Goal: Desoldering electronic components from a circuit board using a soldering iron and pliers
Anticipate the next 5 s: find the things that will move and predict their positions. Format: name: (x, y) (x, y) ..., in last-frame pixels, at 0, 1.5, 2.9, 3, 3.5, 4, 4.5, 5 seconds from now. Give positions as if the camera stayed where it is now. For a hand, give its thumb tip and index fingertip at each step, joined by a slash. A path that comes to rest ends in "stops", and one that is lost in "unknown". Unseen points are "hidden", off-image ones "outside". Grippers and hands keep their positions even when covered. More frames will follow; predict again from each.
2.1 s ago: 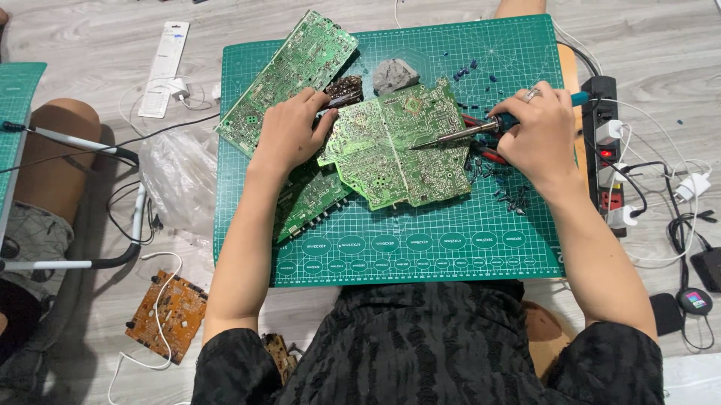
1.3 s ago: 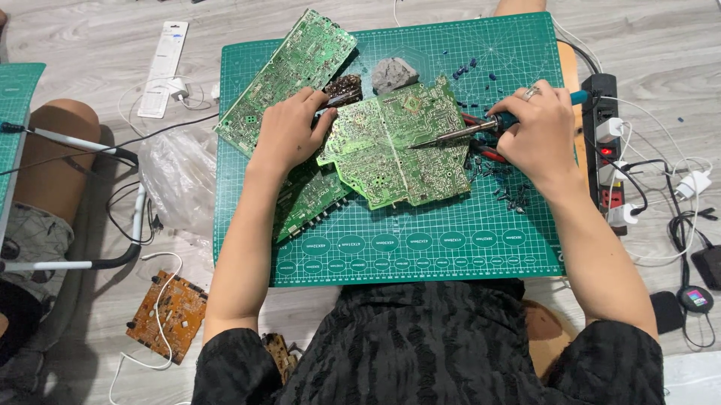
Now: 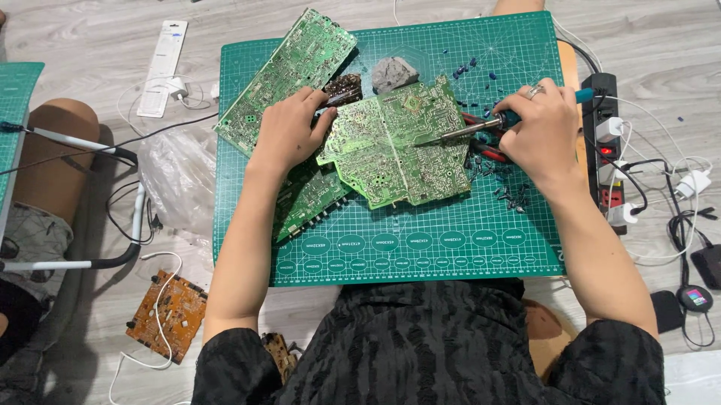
metal tweezers: (331, 101) (332, 100) (330, 92) (309, 85) (302, 57) (296, 59) stops
left hand: (331, 112)/(324, 104) (333, 111)/(326, 102) (328, 104)/(327, 94) (320, 90)/(330, 88) (302, 73)/(320, 86) (320, 86)/(316, 87) (308, 75)/(315, 90) (321, 81)/(316, 92)

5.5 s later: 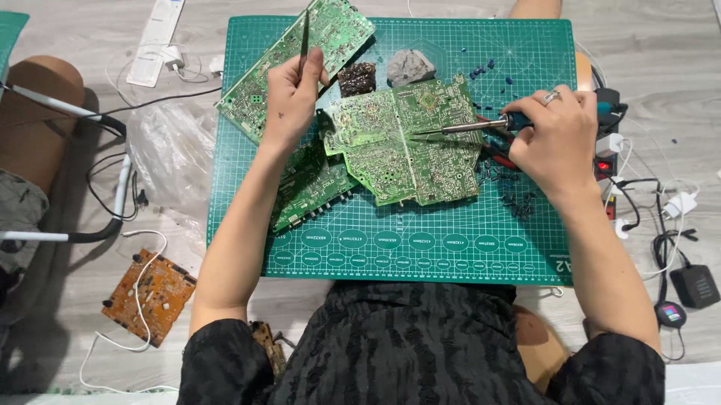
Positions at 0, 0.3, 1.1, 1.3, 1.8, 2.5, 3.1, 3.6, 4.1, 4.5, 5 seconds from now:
soldering iron with teal handle: (508, 121) (501, 108) (498, 117) (496, 117) (491, 117) (495, 115) (493, 112) (489, 108) stops
metal tweezers: (304, 48) (309, 71) (329, 83) (329, 82) (336, 87) (336, 88) (335, 95) (330, 83) stops
left hand: (319, 54)/(327, 87) (348, 77)/(315, 102) (346, 79)/(321, 101) (355, 85)/(324, 102) (341, 90)/(331, 100) (353, 87)/(326, 106) (361, 96)/(324, 111) (345, 83)/(329, 81) (339, 94)/(328, 88) (342, 90)/(328, 87) (342, 82)/(327, 88)
right hand: (532, 130)/(509, 111) (525, 110)/(505, 95) (518, 114)/(493, 101) (518, 112)/(493, 101) (514, 116)/(487, 101) (513, 115)/(489, 98) (512, 113)/(490, 94) (511, 103)/(489, 87) (508, 104)/(490, 95) stops

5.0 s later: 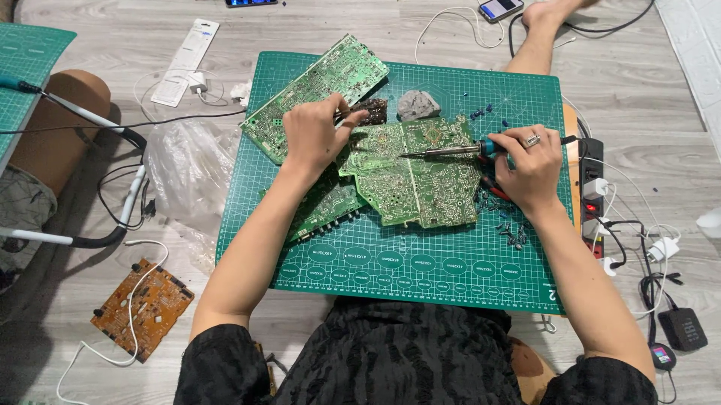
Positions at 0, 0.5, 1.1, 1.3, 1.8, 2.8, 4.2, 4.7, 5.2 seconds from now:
left hand: (357, 110)/(343, 114) (354, 109)/(343, 108) (359, 110)/(338, 127) (359, 114)/(337, 131) (354, 122)/(337, 121) (351, 126)/(341, 121) (352, 129)/(341, 122) stops
right hand: (505, 146)/(489, 135) (504, 144)/(489, 132) (491, 154)/(479, 145) (493, 152)/(482, 144) (500, 152)/(489, 142) (502, 154)/(488, 145) stops

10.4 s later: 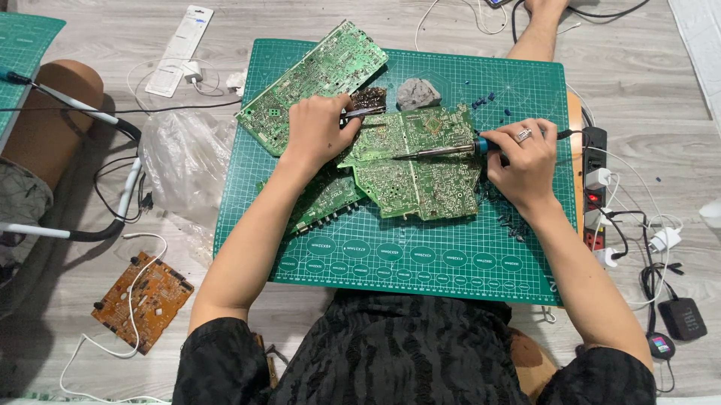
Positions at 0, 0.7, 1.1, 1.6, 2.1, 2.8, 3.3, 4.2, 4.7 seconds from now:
soldering iron with teal handle: (479, 146) (474, 148) (491, 146) (494, 143) (492, 145) (494, 146) (492, 147) (488, 149) (486, 149)
right hand: (498, 144)/(483, 134) (494, 147)/(477, 137) (510, 144)/(494, 135) (513, 144)/(497, 133) (510, 146)/(496, 136) (512, 148)/(497, 137) (511, 149)/(496, 137) (508, 151)/(493, 139) (506, 151)/(491, 140)

